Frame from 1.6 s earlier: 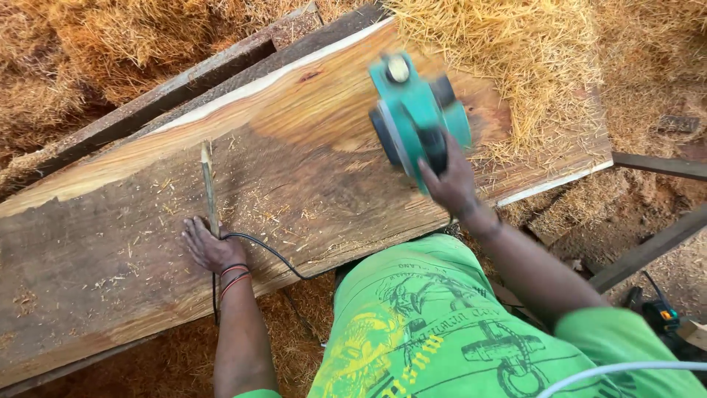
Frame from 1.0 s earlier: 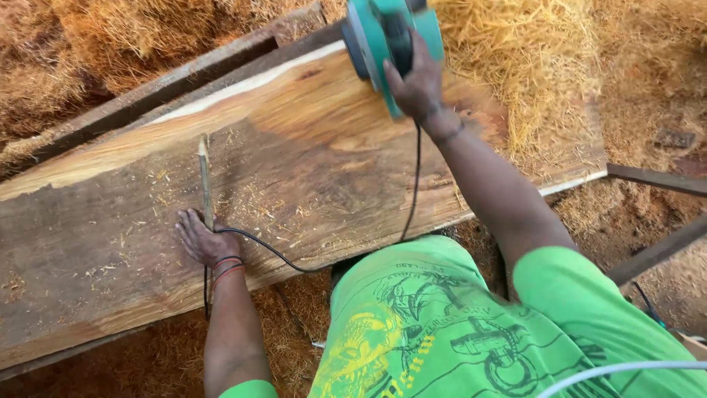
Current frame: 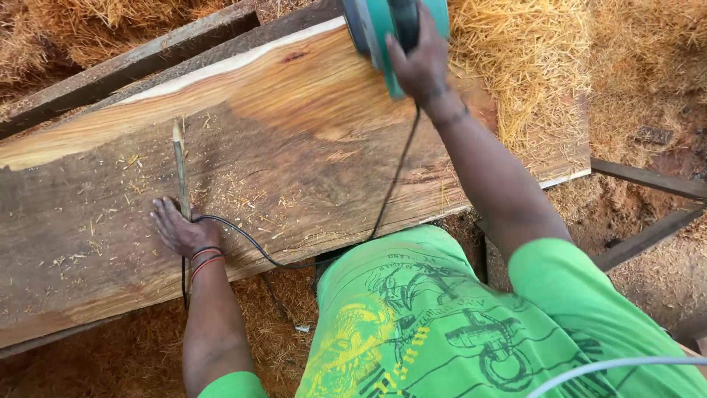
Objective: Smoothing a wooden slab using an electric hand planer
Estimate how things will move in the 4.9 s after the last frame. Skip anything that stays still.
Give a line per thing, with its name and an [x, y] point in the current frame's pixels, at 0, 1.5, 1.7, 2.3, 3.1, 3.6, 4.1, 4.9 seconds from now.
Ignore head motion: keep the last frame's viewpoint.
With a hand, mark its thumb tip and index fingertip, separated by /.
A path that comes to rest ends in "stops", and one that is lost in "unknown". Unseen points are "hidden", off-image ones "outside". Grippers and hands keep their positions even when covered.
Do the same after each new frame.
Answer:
teal electric hand planer: [395, 24] [443, 115] [454, 160] [416, 11] [395, 37] [423, 134] [398, 90] [398, 171]
right hand: [387, 36]/[408, 17] [436, 164]/[464, 133] [452, 205]/[478, 178] [407, 18]/outside [393, 60]/[414, 29] [419, 184]/[441, 158] [399, 128]/[424, 96] [401, 216]/[420, 189]

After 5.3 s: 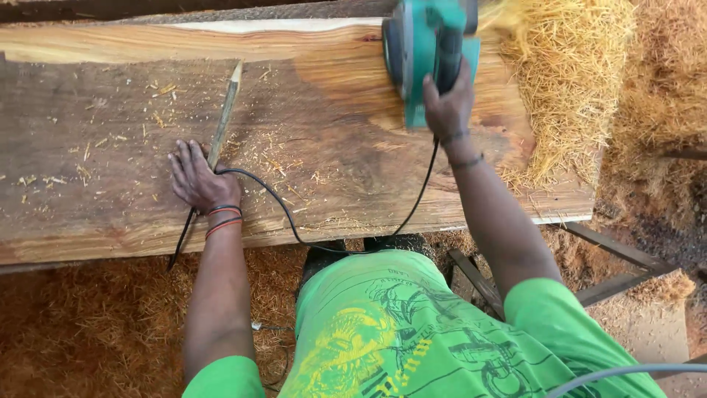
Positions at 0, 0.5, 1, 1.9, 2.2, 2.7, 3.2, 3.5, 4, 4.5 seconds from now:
teal electric hand planer: [429, 50] [418, 134] [395, 63] [367, 116] [358, 29] [354, 161] [337, 31] [334, 145] [317, 32] [331, 108]
left hand: [218, 166]/[192, 141] [222, 162]/[195, 140] [220, 164]/[195, 143] [219, 166]/[199, 142] [224, 168]/[201, 141] stops
right hand: [427, 77]/[455, 52] [413, 175]/[432, 158] [393, 96]/[423, 71] [365, 152]/[383, 133] [356, 46]/[373, 25] [351, 200]/[368, 178] [333, 54]/[357, 25] [333, 181]/[346, 165] [312, 61]/[329, 39] [324, 147]/[346, 122]

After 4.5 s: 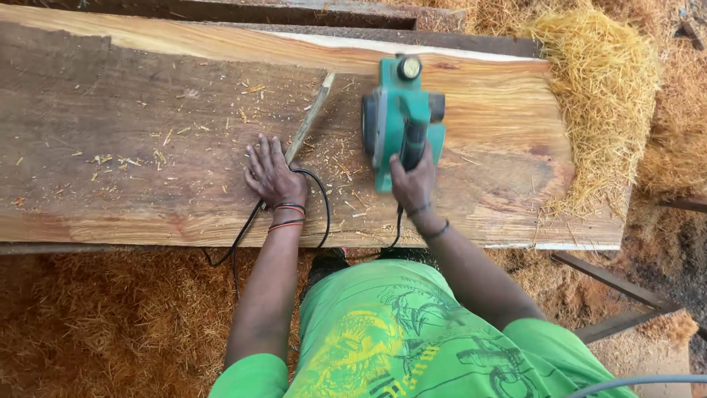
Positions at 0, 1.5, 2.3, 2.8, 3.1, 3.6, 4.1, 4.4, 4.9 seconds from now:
teal electric hand planer: [402, 119] [402, 155] [403, 134] [404, 62] [405, 104] [404, 92] [403, 151] [403, 119] [406, 117]
right hand: [391, 154]/[413, 134] [394, 188]/[415, 168] [394, 165]/[411, 153] [395, 89]/[416, 69] [396, 134]/[419, 117] [396, 120]/[419, 100] [393, 185]/[413, 165] [389, 153]/[418, 133] [395, 146]/[417, 127]

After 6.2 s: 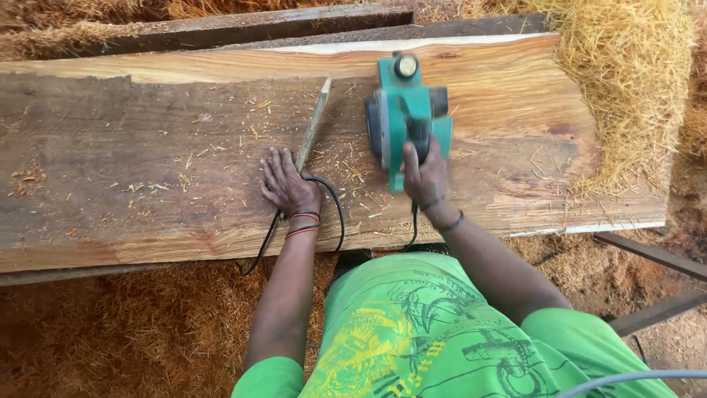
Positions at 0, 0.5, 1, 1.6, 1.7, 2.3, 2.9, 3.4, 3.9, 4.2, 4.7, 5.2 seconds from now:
teal electric hand planer: [407, 119] [408, 103] [406, 88] [428, 163] [428, 152] [434, 101] [438, 53] [451, 175] [432, 104] [448, 151] [458, 167] hidden
right hand: [403, 144]/[413, 137] [419, 119]/[411, 125] [413, 102]/[411, 100] [439, 190]/[433, 179] [439, 178]/[435, 168] [445, 117]/[437, 126] [448, 56]/[440, 69] [463, 204]/[452, 201] [459, 117]/[450, 125] [467, 168]/[456, 166] [470, 198]/[462, 197] [469, 111]/[459, 119]

